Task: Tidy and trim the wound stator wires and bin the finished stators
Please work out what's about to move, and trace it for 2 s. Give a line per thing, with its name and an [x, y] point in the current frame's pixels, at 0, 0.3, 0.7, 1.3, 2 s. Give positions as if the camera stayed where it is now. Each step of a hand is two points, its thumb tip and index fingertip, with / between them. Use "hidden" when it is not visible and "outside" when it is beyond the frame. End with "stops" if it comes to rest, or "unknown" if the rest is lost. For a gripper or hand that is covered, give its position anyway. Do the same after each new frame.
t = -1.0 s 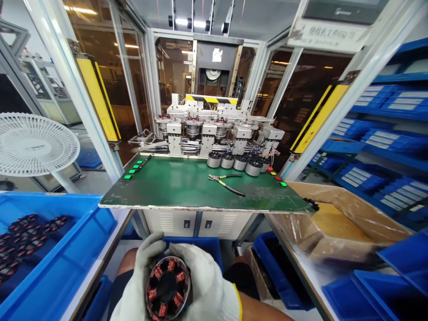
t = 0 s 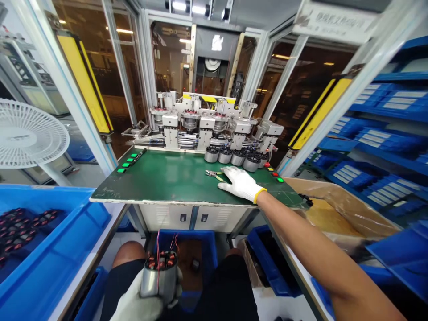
silver stator with copper windings: [160, 276] [159, 274] [165, 291] [163, 294] [156, 300]
wire cutters with green and black handles: [219, 177] [219, 201] [196, 261] [193, 274] [193, 263]
left hand: [162, 288]/[173, 265] [159, 289]/[170, 267] [163, 314]/[168, 284] outside/[165, 278] outside/[154, 267]
right hand: [220, 184]/[222, 169] [230, 207]/[223, 191] [223, 271]/[195, 252] [219, 290]/[202, 288] [227, 281]/[196, 250]

